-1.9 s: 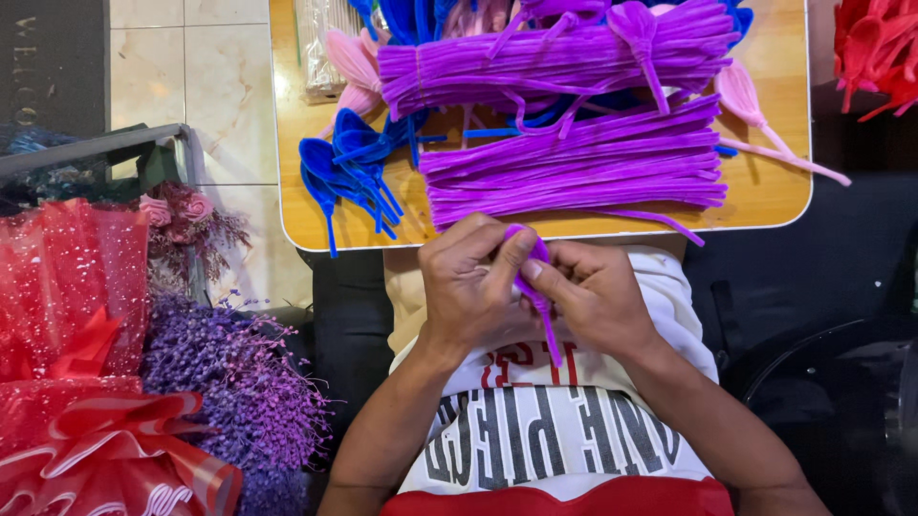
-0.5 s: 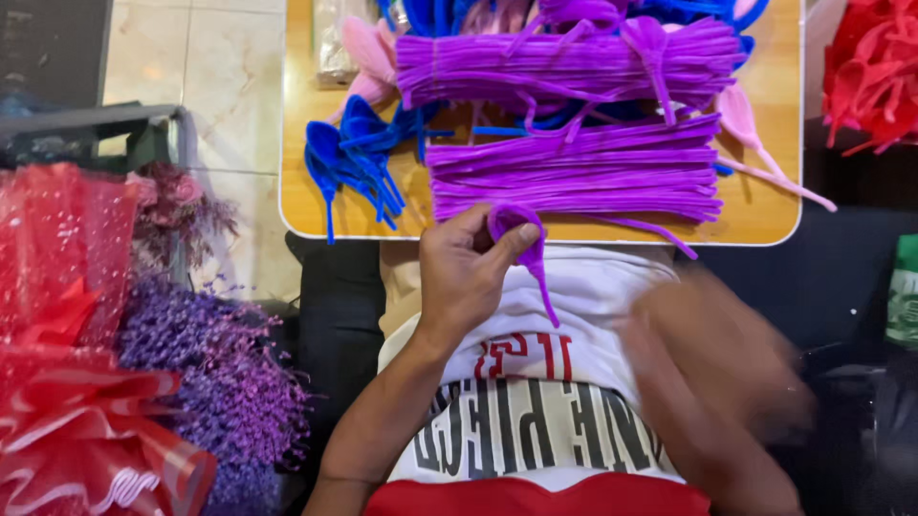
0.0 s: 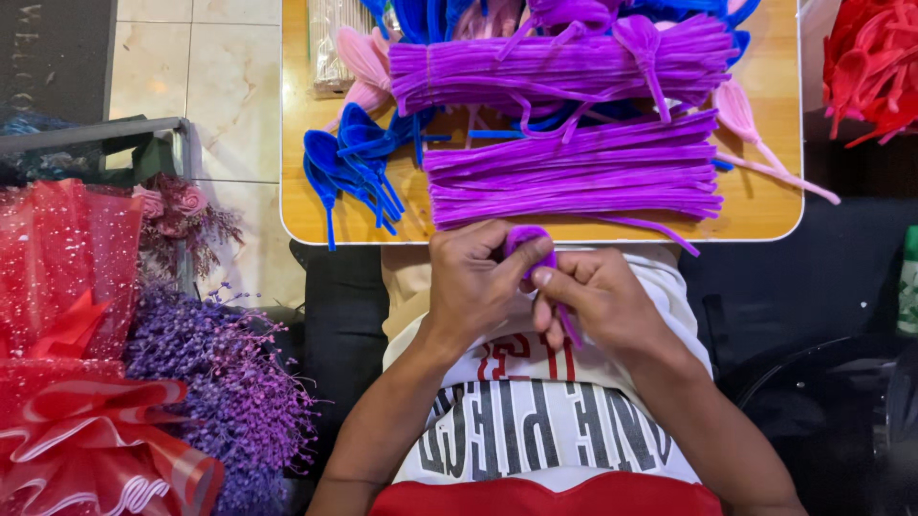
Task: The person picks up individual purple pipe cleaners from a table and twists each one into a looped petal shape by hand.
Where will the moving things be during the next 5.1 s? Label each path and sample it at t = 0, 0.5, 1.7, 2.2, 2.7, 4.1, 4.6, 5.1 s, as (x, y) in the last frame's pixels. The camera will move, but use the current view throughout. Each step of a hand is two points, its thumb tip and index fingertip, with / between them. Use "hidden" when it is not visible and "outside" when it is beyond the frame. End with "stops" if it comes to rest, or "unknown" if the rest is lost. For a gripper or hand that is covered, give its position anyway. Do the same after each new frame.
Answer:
purple pipe cleaner petal: (532, 258) (538, 251) (492, 16) stops
purple pipe cleaner: hidden hidden hidden (552, 205) (528, 279) (532, 290) (528, 259) (506, 250)
left hand: (548, 238)/(535, 252) (536, 207)/(521, 248) (484, 218)/(486, 214) (479, 211)/(476, 209) (392, 196)/(391, 191) (530, 244)/(530, 243) (505, 209)/(509, 226) (475, 195)/(483, 205)
right hand: (532, 271)/(535, 303) (536, 263)/(534, 296) (565, 214)/(564, 197) (611, 191)/(611, 188) (628, 339)/(606, 345) (540, 277)/(527, 254) (552, 275)/(511, 302) (550, 295)/(540, 320)

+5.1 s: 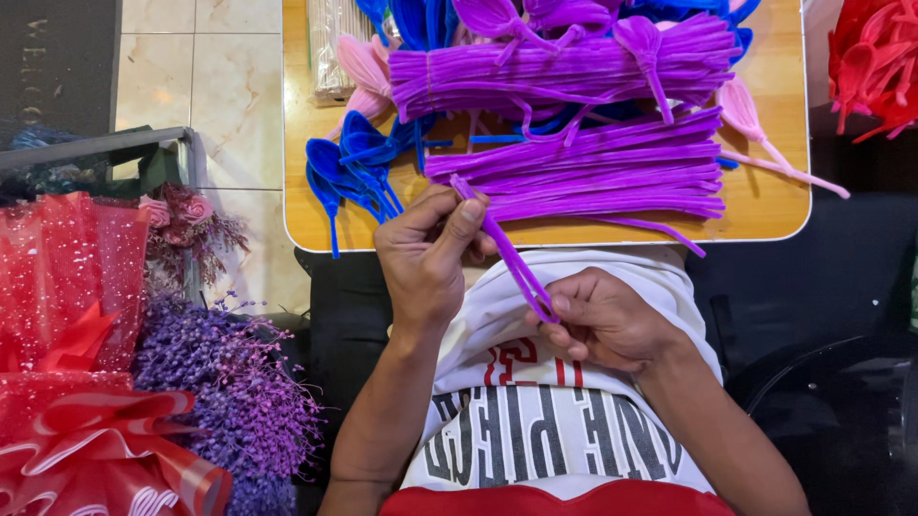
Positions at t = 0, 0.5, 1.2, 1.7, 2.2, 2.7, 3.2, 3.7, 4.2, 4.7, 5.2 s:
purple pipe cleaner: (508, 254) (498, 239) (488, 230) (497, 209) (495, 232) (504, 207) (549, 262) (551, 263) (540, 258) (520, 249) (526, 235)
left hand: (475, 200)/(484, 210) (467, 197)/(475, 204) (454, 186)/(458, 196) (545, 240)/(539, 239) (479, 185)/(476, 209) (534, 228)/(523, 246) (553, 284)/(539, 293) (543, 287)/(540, 291) (530, 247)/(529, 244) (510, 216)/(512, 215) (502, 214)/(516, 201)
right hand: (553, 299)/(543, 324) (550, 294)/(543, 312) (535, 281)/(532, 303) (550, 270)/(552, 304) (545, 282)/(552, 314) (546, 275)/(542, 294) (548, 246)/(555, 259) (556, 244)/(559, 241) (551, 273)/(545, 273) (525, 262)/(516, 270) (540, 260)/(532, 276)

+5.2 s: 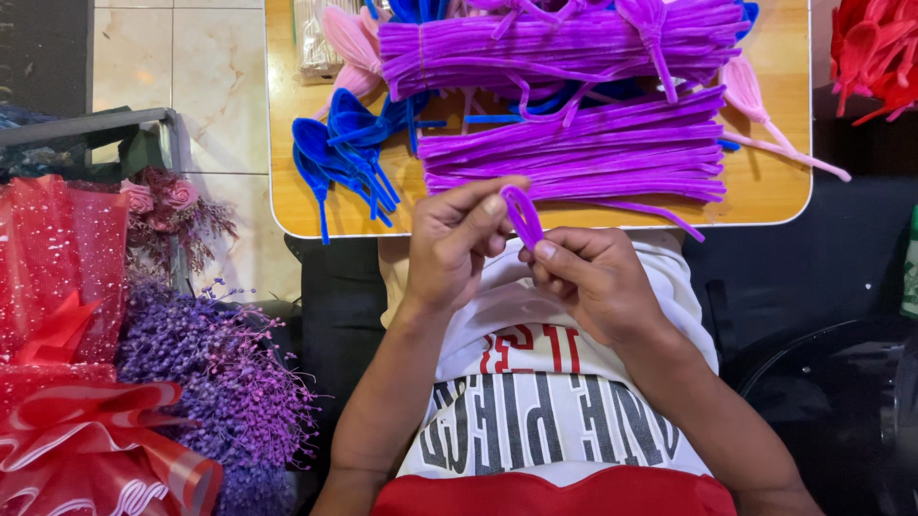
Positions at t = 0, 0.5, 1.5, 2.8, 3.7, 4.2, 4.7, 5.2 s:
purple pipe cleaner: (524, 219) (523, 205) (457, 212) (432, 214) (377, 210) (458, 231) (465, 234) (419, 219)
purple pipe cleaner: hidden hidden hidden (535, 209) (535, 254) (547, 282) (536, 274) (508, 239)
left hand: (500, 197)/(513, 184) (545, 216)/(539, 210) (458, 172)/(461, 182) (471, 183)/(475, 169) (389, 160)/(401, 149) (519, 213)/(513, 210) (528, 214)/(523, 219) (471, 182)/(481, 190)
right hand: (538, 245)/(529, 262) (540, 241)/(535, 256) (568, 190)/(567, 179) (560, 222)/(559, 218) (623, 298)/(602, 296) (566, 243)/(574, 220) (537, 257)/(535, 241) (559, 270)/(525, 289)

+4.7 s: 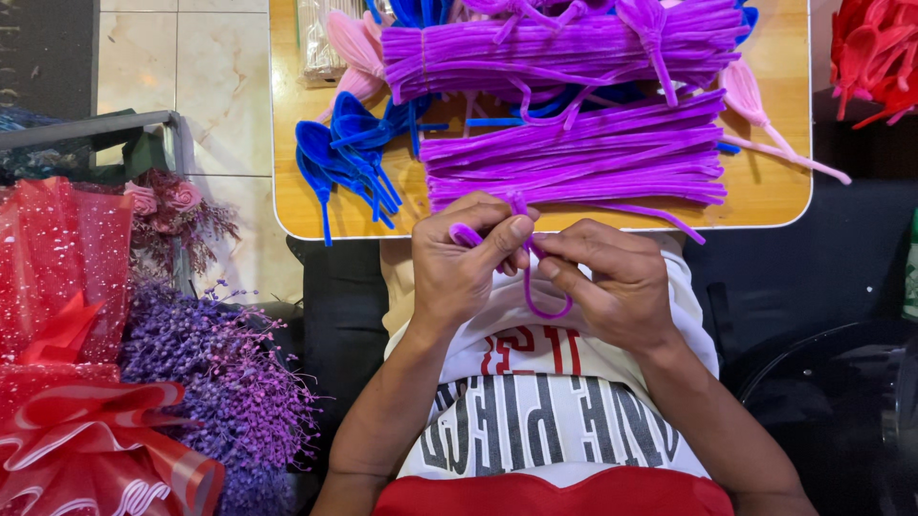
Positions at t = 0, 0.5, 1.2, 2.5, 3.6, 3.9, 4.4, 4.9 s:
purple pipe cleaner: (466, 236) (420, 221) (413, 220) (413, 206) (491, 245) (473, 231) (462, 230) (463, 224)
purple pipe cleaner: (536, 277) (509, 241) (494, 228) (496, 216) (538, 255) (540, 248) (524, 219) (527, 226)
left hand: (529, 216)/(524, 221) (472, 185)/(482, 193) (462, 182)/(468, 185) (470, 178)/(469, 196) (544, 255)/(548, 253) (531, 229)/(534, 225) (517, 204)/(516, 203) (520, 198)/(524, 217)
right hand: (538, 260)/(536, 244) (560, 272)/(526, 291) (548, 289)/(536, 288) (548, 269)/(536, 278) (574, 245)/(573, 240) (546, 257)/(547, 260) (536, 242)/(524, 257) (535, 242)/(527, 255)

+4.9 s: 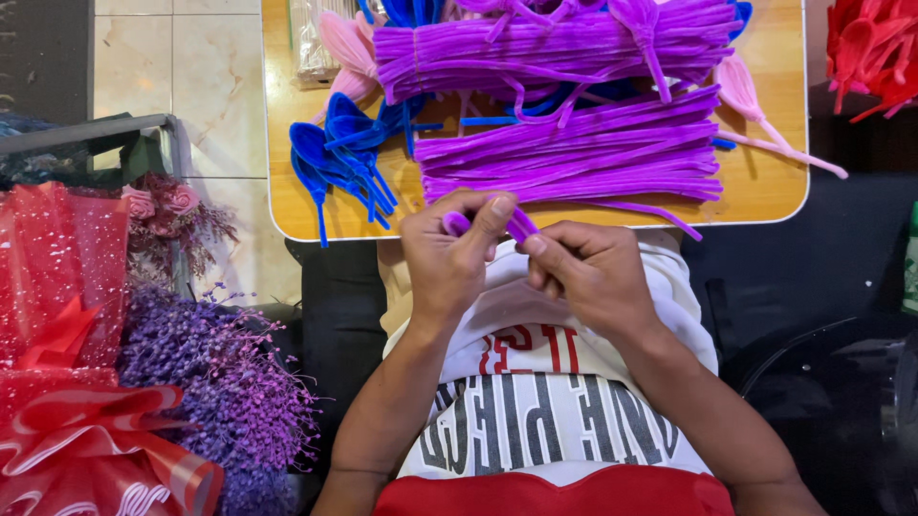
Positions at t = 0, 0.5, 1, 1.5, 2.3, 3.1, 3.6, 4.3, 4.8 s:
purple pipe cleaner: (456, 224) (460, 227) (473, 230) (473, 226) (516, 243) (512, 254) (505, 251) (483, 244) (525, 268)
purple pipe cleaner: (521, 225) (521, 236) (515, 215) (526, 230) (528, 239) (520, 231) (524, 230) (501, 228) (548, 263)
left hand: (513, 197)/(517, 215) (504, 204)/(521, 200) (536, 214)/(528, 225) (518, 190)/(524, 205) (516, 204)/(510, 186) (497, 220)/(493, 191) (487, 217)/(486, 204) (457, 200)/(448, 184) (522, 226)/(525, 204)
right hand: (529, 240)/(522, 253) (535, 252)/(527, 270) (532, 245)/(521, 247) (534, 239)/(521, 233) (534, 240)/(534, 242) (522, 241)/(527, 231) (541, 211)/(539, 204) (597, 221)/(589, 216) (541, 230)/(532, 226)

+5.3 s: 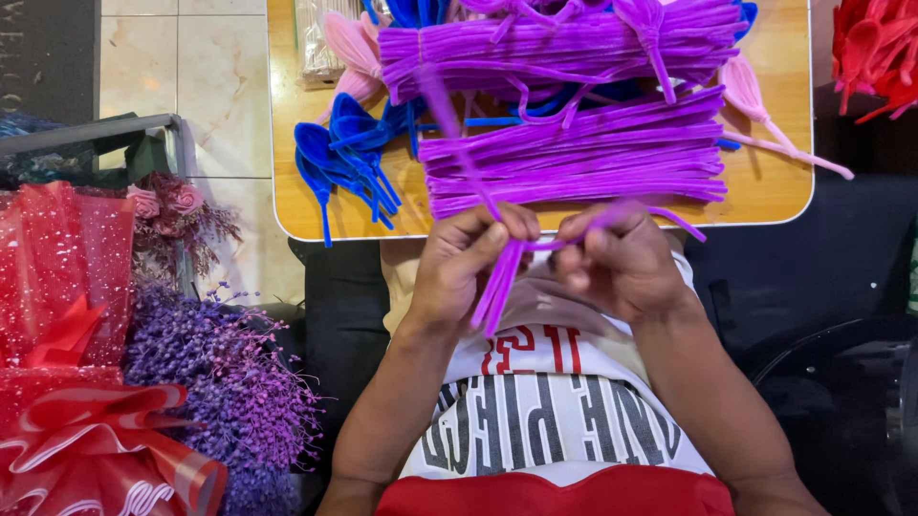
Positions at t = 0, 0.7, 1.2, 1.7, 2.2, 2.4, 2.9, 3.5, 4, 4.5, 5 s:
purple pipe cleaner: (491, 290) (534, 299) (552, 275) (550, 268) (550, 290) (538, 296) (509, 309) (534, 304) (526, 272) (518, 292) (514, 286)
purple pipe cleaner: (502, 291) (544, 300) (561, 270) (556, 265) (555, 289) (545, 295) (519, 310) (544, 306) (535, 273) (535, 291) (533, 285)
purple pipe cleaner: (516, 242) (603, 180) (644, 150) (642, 233) (627, 237) (597, 216) (580, 224) (545, 246) (519, 221) (503, 234) (504, 232)
left hand: (507, 224)/(524, 233) (570, 280)/(574, 281) (559, 257)/(573, 285) (551, 264)/(557, 294) (551, 276)/(556, 310) (551, 266)/(556, 292) (536, 268)/(550, 303) (557, 269)/(545, 274) (537, 231)/(532, 243) (538, 251)/(528, 266) (533, 244)/(524, 261)
right hand: (587, 247)/(568, 235) (596, 212)/(574, 222) (626, 211)/(605, 215) (584, 274)/(568, 241) (558, 286)/(556, 284) (552, 260)/(562, 261) (545, 274)/(561, 274) (557, 246)/(550, 242) (542, 253)/(539, 257) (539, 257)/(530, 261) (544, 259)/(542, 272)

